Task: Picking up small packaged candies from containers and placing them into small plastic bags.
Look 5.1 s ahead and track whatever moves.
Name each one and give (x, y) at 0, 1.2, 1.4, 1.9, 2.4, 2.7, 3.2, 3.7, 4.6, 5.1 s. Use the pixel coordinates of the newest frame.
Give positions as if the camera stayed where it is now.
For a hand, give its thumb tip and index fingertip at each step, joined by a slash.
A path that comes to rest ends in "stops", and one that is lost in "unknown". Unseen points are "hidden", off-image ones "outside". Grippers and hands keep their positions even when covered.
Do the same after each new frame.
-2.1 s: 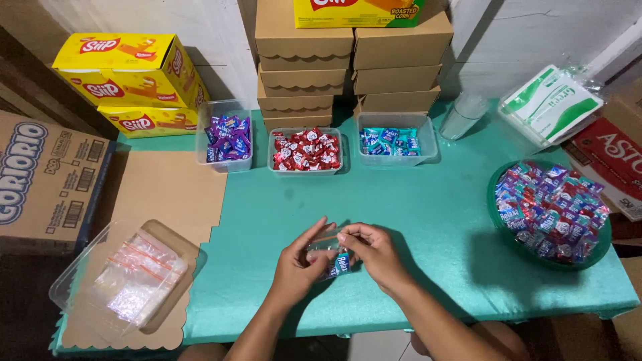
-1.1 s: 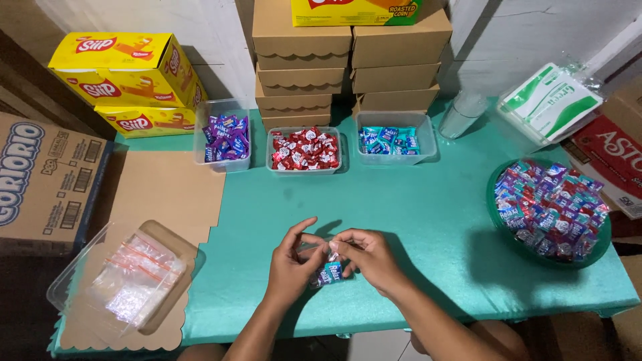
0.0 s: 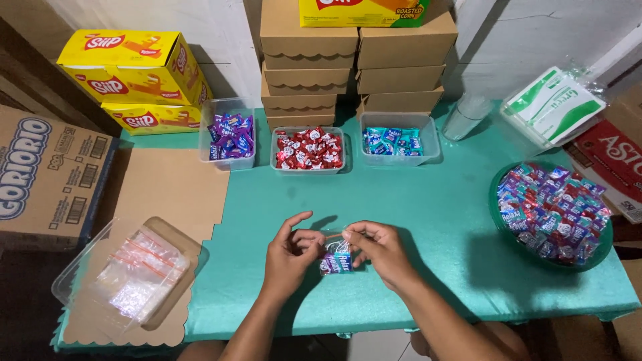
small clear zip bag of assorted candies: (335, 256) (332, 237) (332, 243) (336, 238) (337, 252) (338, 254) (332, 249) (328, 240) (333, 241) (333, 242)
left hand: (320, 245)/(311, 215) (315, 234)/(320, 234) (320, 243)/(324, 239) (314, 231)/(318, 226) (328, 247)/(332, 245) (328, 249)/(332, 248) (313, 236)/(318, 238) (306, 228)/(310, 218) (319, 238)/(322, 227) (312, 237)/(324, 233)
right hand: (347, 238)/(342, 233) (330, 254)/(339, 242) (326, 263)/(332, 234) (338, 254)/(333, 231) (338, 249)/(334, 243) (338, 251)/(336, 247) (351, 238)/(349, 234) (338, 242)/(336, 237) (344, 235)/(342, 228) (356, 230)/(342, 231)

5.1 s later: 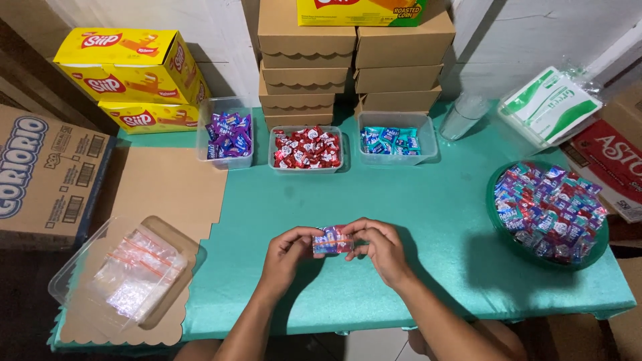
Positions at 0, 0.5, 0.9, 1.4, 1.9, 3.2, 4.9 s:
small clear zip bag of assorted candies: (332, 241) (328, 233) (331, 232) (339, 226) (330, 233) (329, 231) (560, 252)
left hand: (311, 236)/(322, 232) (318, 239)/(313, 221) (326, 246)/(323, 228) (321, 245)/(328, 236) (330, 241)/(327, 245) (331, 242)/(331, 237) unknown
right hand: (355, 229)/(341, 230) (341, 235)/(342, 226) (339, 239)/(337, 233) (346, 237)/(342, 227) (335, 242)/(337, 222) (335, 243)/(340, 220) (561, 261)/(571, 260)

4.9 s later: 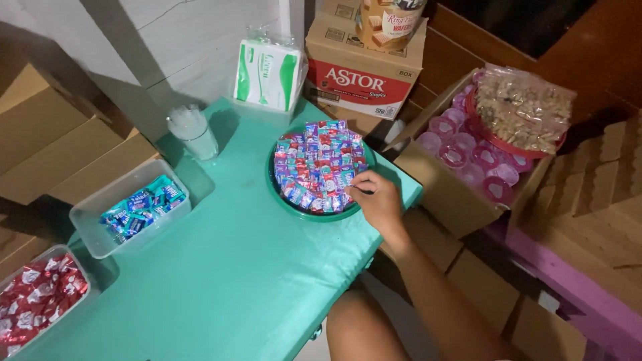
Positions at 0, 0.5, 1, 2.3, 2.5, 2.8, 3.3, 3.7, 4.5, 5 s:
small clear zip bag with red seal: hidden hidden hidden hidden hidden hidden outside outside (150, 328) (139, 334)
right hand: (346, 190)/(351, 184) (345, 195)/(345, 189) (299, 216)/(299, 206) outside outside outside outside outside (159, 317)/(161, 308) (156, 322)/(157, 311)

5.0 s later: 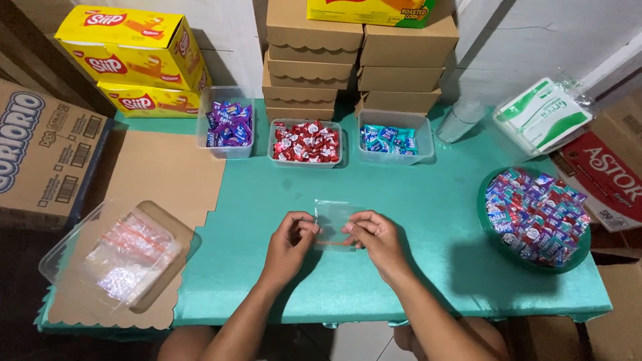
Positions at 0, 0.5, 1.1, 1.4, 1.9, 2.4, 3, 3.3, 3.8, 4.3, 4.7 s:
small clear zip bag with red seal: (335, 225) (333, 222) (335, 236) (335, 237) (334, 246) (333, 243) (326, 235) (331, 248) (331, 240) (340, 251) (332, 254)
left hand: (316, 231)/(314, 222) (310, 234)/(324, 225) (316, 231)/(320, 235) (317, 228)/(322, 231) (318, 231)/(327, 235) (317, 231)/(325, 233) (325, 237)/(334, 236) (320, 232)/(317, 225) (316, 228)/(322, 232) (325, 236)/(333, 237) (326, 240)/(328, 237)
right hand: (349, 227)/(351, 220) (353, 233)/(341, 220) (349, 226)/(345, 228) (348, 228)/(344, 231) (347, 230)/(343, 232) (343, 233)/(349, 228) (331, 246)/(328, 233) (339, 240)/(330, 239) (345, 231)/(342, 227) stops

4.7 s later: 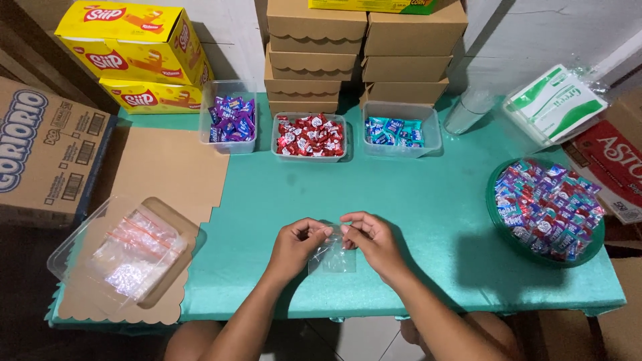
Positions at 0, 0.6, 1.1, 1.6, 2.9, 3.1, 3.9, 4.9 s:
small clear zip bag with red seal: (333, 249) (336, 237) (330, 231) (329, 224) (330, 224) (329, 225) (328, 225) (333, 236)
left hand: (328, 234)/(329, 232) (336, 245)/(330, 244) (332, 242)/(331, 240) (320, 236)/(320, 239) (310, 217)/(313, 216) (311, 217)/(314, 215) (312, 220)/(311, 210) (335, 246)/(337, 219)
right hand: (344, 228)/(342, 223) (341, 233)/(337, 226) (339, 237)/(329, 225) (346, 229)/(346, 234) (349, 227)/(343, 221) (346, 229)/(343, 222) (339, 229)/(341, 224) (336, 238)/(337, 229)

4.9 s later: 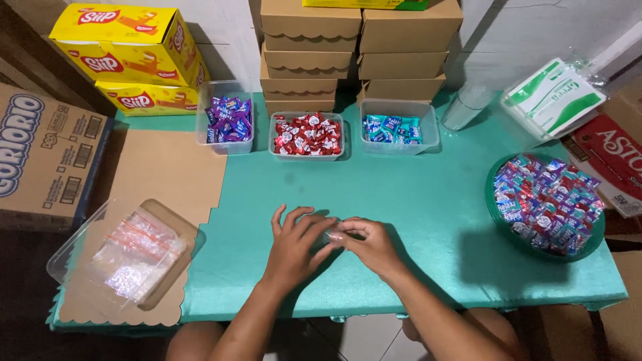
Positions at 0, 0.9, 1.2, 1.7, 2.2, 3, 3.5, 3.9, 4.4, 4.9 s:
small clear zip bag with red seal: (332, 235) (326, 229) (321, 224) (308, 236) (304, 245) (299, 232) (320, 227) stops
purple wrapped candy: hidden hidden hidden hidden (207, 116) (234, 131) (346, 212) (336, 218) (321, 229) hidden
left hand: (334, 245)/(336, 218) (333, 241)/(328, 214) (328, 236)/(323, 211) (314, 245)/(310, 224) (312, 247)/(310, 231) (306, 240)/(301, 216) (324, 240)/(316, 211) (324, 239)/(314, 210) (325, 242)/(320, 213) (326, 246)/(324, 217)
right hand: (335, 237)/(336, 228) (345, 232)/(334, 230) (345, 225)/(336, 223) (257, 154)/(248, 134) (213, 124)/(209, 111) (247, 134)/(251, 125) (356, 219)/(361, 212) (348, 226)/(343, 215) (325, 248)/(321, 229) (322, 251)/(317, 238)

